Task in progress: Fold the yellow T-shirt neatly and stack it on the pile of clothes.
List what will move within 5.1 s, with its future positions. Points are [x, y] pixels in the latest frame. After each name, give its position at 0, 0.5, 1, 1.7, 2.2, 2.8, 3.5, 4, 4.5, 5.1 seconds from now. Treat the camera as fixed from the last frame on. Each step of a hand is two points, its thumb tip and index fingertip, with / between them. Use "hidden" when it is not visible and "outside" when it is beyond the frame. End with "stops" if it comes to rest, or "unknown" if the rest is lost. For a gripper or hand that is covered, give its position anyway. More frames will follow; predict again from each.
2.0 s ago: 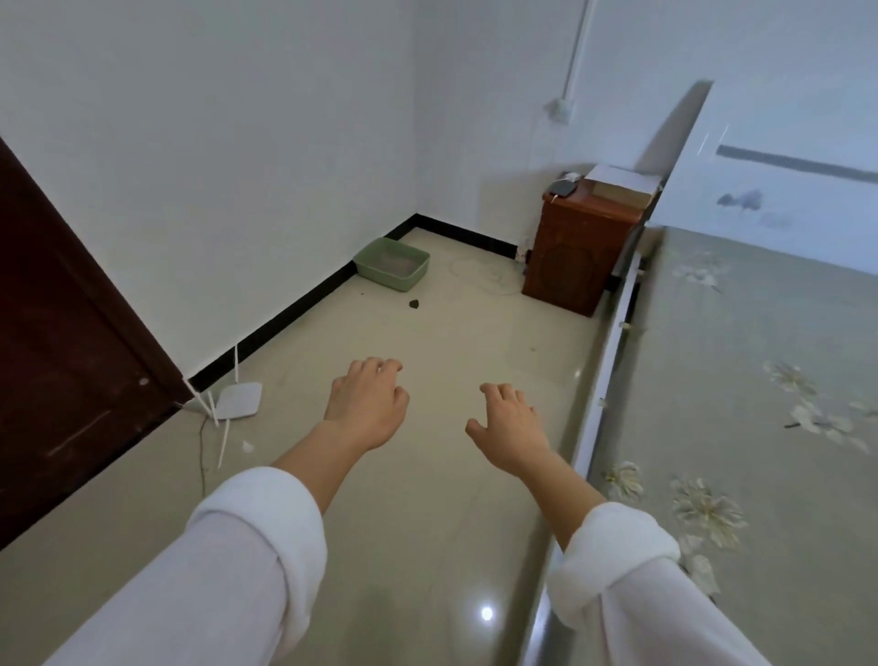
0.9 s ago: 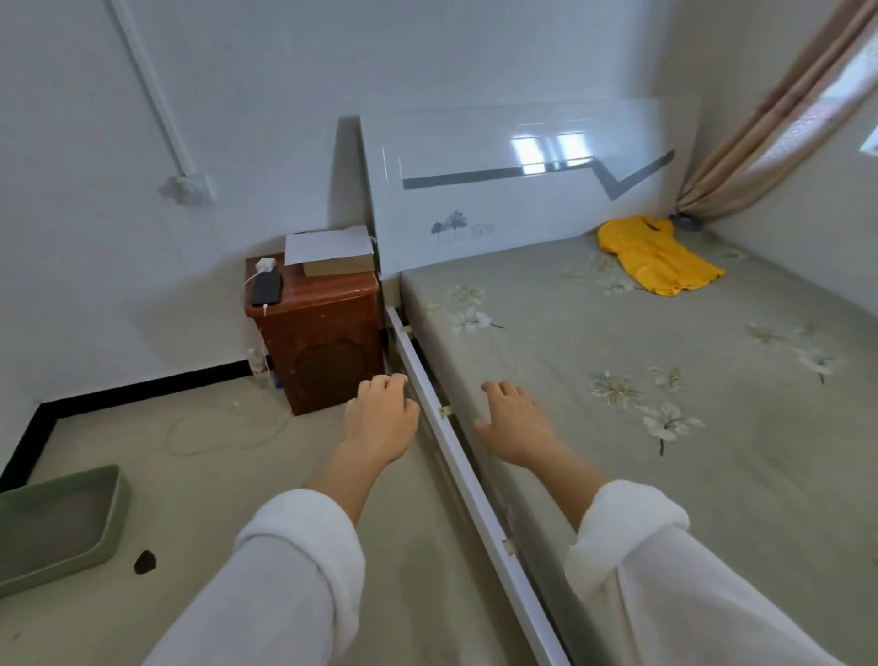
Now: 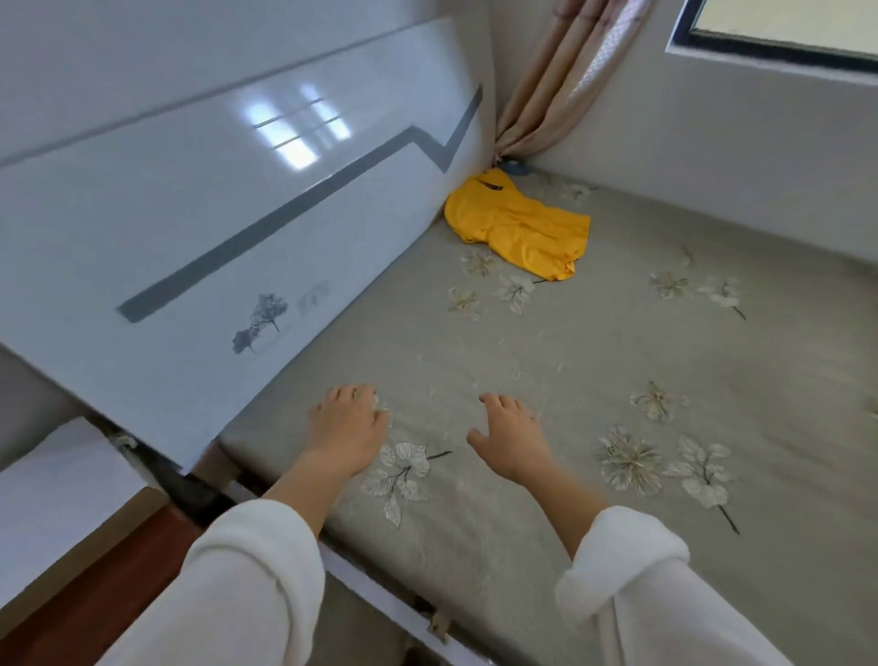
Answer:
yellow T-shirt: [517, 227] [517, 227] [517, 227] [513, 237] [495, 268] [470, 367] [517, 444] [537, 415] [563, 381] [662, 385]
left hand: [378, 403]/[373, 390] [419, 320]/[416, 313] [458, 291]/[457, 278] [458, 287]/[457, 277] [455, 294]/[457, 268] [481, 392]/[474, 400] [406, 432]/[391, 436] [440, 372]/[439, 379] [517, 249]/[509, 258] [600, 204]/[596, 219]
right hand: [469, 426]/[483, 393] [487, 328]/[502, 316] [488, 305]/[504, 296] [512, 262]/[512, 263] [477, 309]/[475, 312] [560, 386]/[557, 388] [480, 512]/[477, 537] [551, 458]/[549, 461] [580, 368]/[628, 416] outside

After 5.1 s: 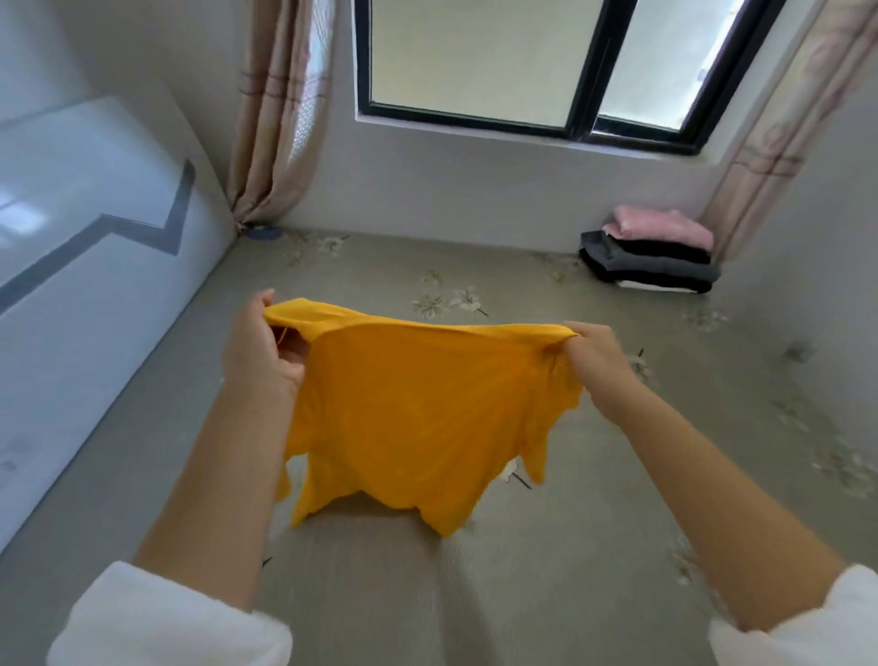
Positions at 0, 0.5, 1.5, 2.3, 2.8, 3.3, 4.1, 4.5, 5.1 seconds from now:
yellow T-shirt: [418, 409] [438, 383] [418, 312] [409, 479] [411, 483] [414, 485] [424, 489] [408, 494] [410, 492]
left hand: [279, 291]/[277, 306] [249, 231]/[248, 247] [302, 322]/[301, 327] [341, 614]/[335, 624] [346, 632]/[306, 638] [518, 578]/[500, 534] [529, 605]/[520, 587] [511, 632]/[512, 623] [277, 551]/[249, 566]
right hand: [557, 347]/[548, 354] [560, 280]/[584, 293] [564, 324]/[544, 305] [516, 607]/[516, 617] [540, 588]/[552, 599] [571, 513]/[573, 515] [506, 498]/[510, 484] [493, 552]/[493, 516] [348, 642]/[338, 601]

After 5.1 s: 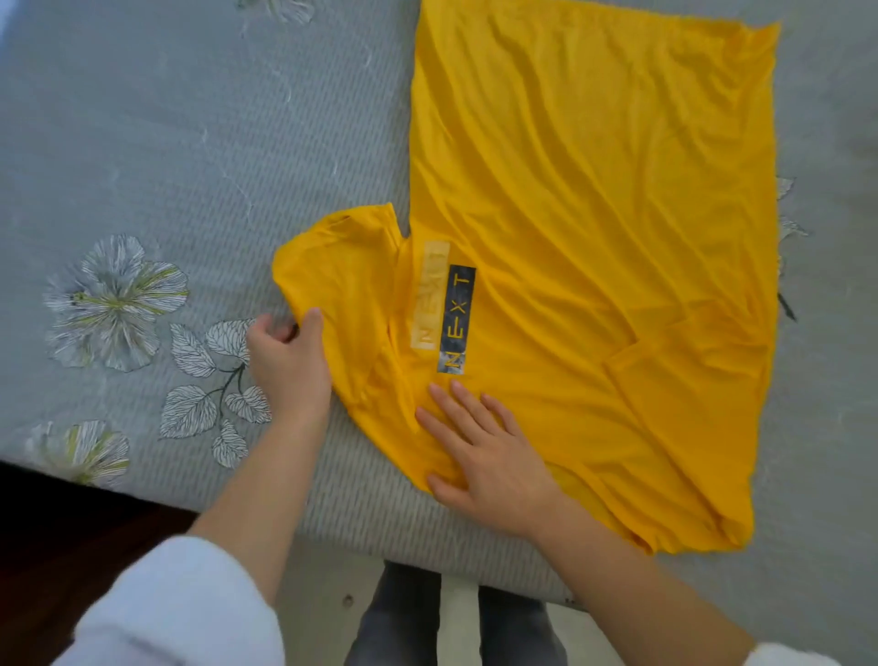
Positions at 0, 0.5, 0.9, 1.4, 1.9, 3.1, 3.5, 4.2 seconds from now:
yellow T-shirt: [576, 275] [565, 263] [577, 262] [577, 272] [598, 278] [595, 280] [591, 273] [586, 318]
left hand: [321, 312]/[281, 319] [263, 318]/[273, 308] [461, 391]/[445, 384] [441, 525]/[472, 427] [447, 458]/[470, 422] [477, 143]/[451, 97] [439, 310]/[403, 314] [383, 412]/[371, 400]
right hand: [426, 474]/[416, 409] [415, 414]/[408, 339] [501, 404]/[510, 350] [647, 551]/[654, 459] [676, 474]/[650, 442] [771, 174]/[787, 160] [752, 366]/[784, 364] [760, 455]/[765, 453]

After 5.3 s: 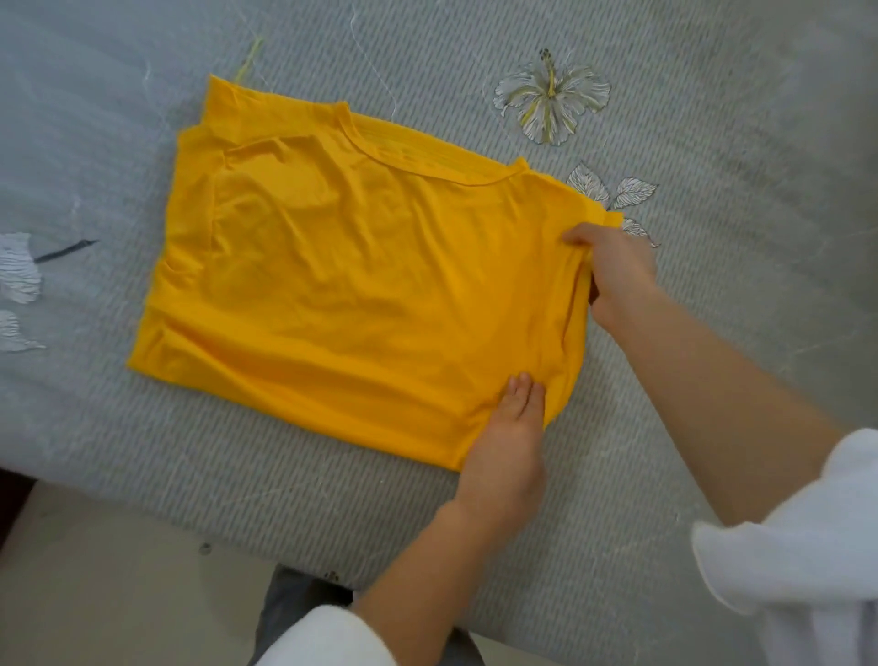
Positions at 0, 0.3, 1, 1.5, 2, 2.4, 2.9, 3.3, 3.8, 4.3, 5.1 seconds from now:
yellow T-shirt: [377, 282] [303, 267] [273, 257] [328, 347] [341, 363] [332, 389] [444, 514] outside hidden outside outside
left hand: [521, 431]/[529, 370] [335, 386]/[366, 330] [174, 359]/[182, 354] [193, 351]/[162, 332] [251, 305]/[239, 255] [249, 330]/[225, 335] [285, 501]/[294, 461] outside unknown
right hand: [560, 233]/[582, 234] [446, 138]/[474, 141] [384, 226]/[404, 224] [456, 401]/[476, 430] [389, 256]/[361, 212] [418, 280]/[414, 268] [593, 559]/[575, 518] outside unknown

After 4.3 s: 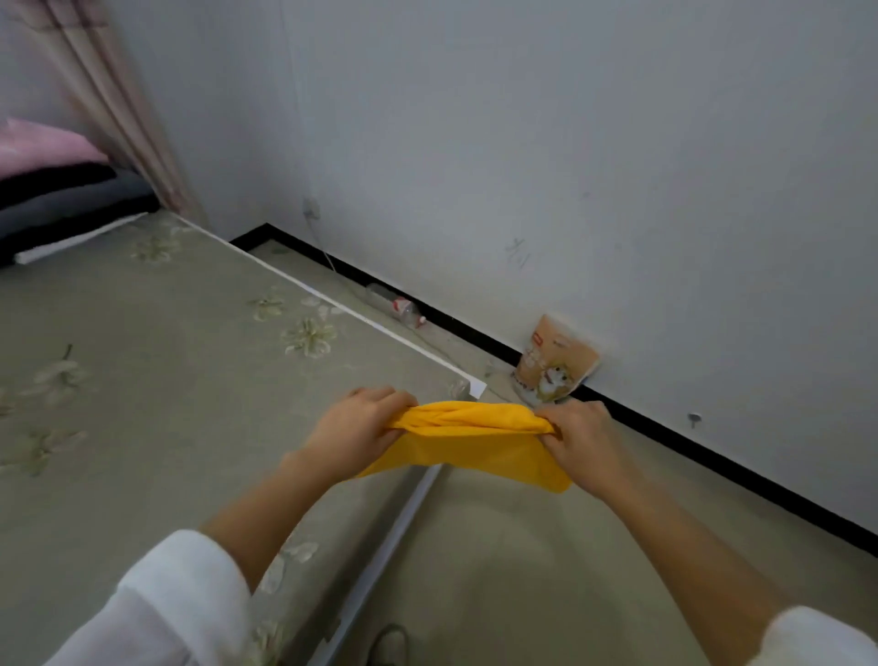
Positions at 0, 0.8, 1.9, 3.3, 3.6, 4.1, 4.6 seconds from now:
yellow T-shirt: [469, 437] [544, 257] [348, 161] outside outside outside outside
left hand: [405, 424]/[413, 404] [514, 257]/[507, 260] [313, 170]/[311, 164] outside outside outside outside
right hand: [542, 430]/[537, 432] [586, 249]/[580, 248] [358, 139]/[357, 145] outside [2, 97]/[8, 101] [17, 137]/[2, 128] [28, 136]/[17, 132]

